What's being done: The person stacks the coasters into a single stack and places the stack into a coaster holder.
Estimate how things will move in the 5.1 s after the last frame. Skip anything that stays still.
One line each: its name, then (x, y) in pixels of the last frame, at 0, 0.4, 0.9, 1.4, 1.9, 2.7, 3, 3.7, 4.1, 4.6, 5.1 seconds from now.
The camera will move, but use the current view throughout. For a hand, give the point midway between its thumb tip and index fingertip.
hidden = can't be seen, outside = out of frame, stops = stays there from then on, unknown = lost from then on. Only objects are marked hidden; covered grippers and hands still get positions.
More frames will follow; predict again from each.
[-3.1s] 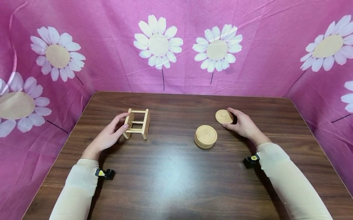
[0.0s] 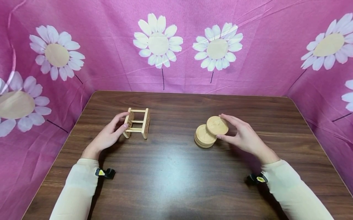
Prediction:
round wooden coaster: (217, 126) (214, 128) (210, 130) (208, 133) stops
left hand: (130, 119) (130, 119) (130, 119) (130, 119) (130, 119) (128, 118) (127, 116) (150, 121) (176, 129) (197, 133) (207, 130)
right hand: (224, 126) (220, 129) (216, 131) (214, 133) (214, 133) (217, 132) (218, 133) (224, 137) (220, 137) (217, 138) (215, 137)

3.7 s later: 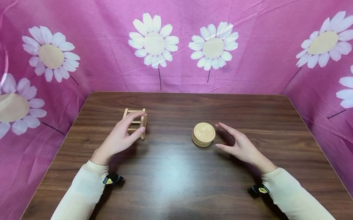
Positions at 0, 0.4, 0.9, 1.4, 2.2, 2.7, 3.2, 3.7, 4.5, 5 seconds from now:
left hand: (147, 121) (173, 129) (194, 133) (204, 130) (210, 132) (207, 131) (204, 130) (200, 129) (196, 131) (195, 131)
right hand: (221, 135) (218, 136) (214, 137) (212, 136) (211, 135) (211, 135) (210, 137) (209, 136) (207, 135) (205, 135)

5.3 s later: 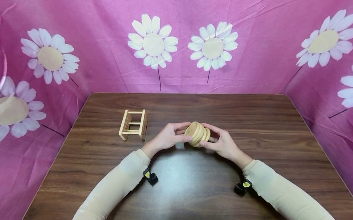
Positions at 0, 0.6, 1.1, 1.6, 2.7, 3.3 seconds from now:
stack of wooden coasters: (197, 134) (196, 129) (192, 127) (189, 128) (148, 121) (131, 118)
left hand: (194, 132) (192, 126) (187, 122) (185, 125) (144, 121) (127, 118)
right hand: (205, 134) (205, 128) (200, 126) (195, 127) (154, 121) (136, 117)

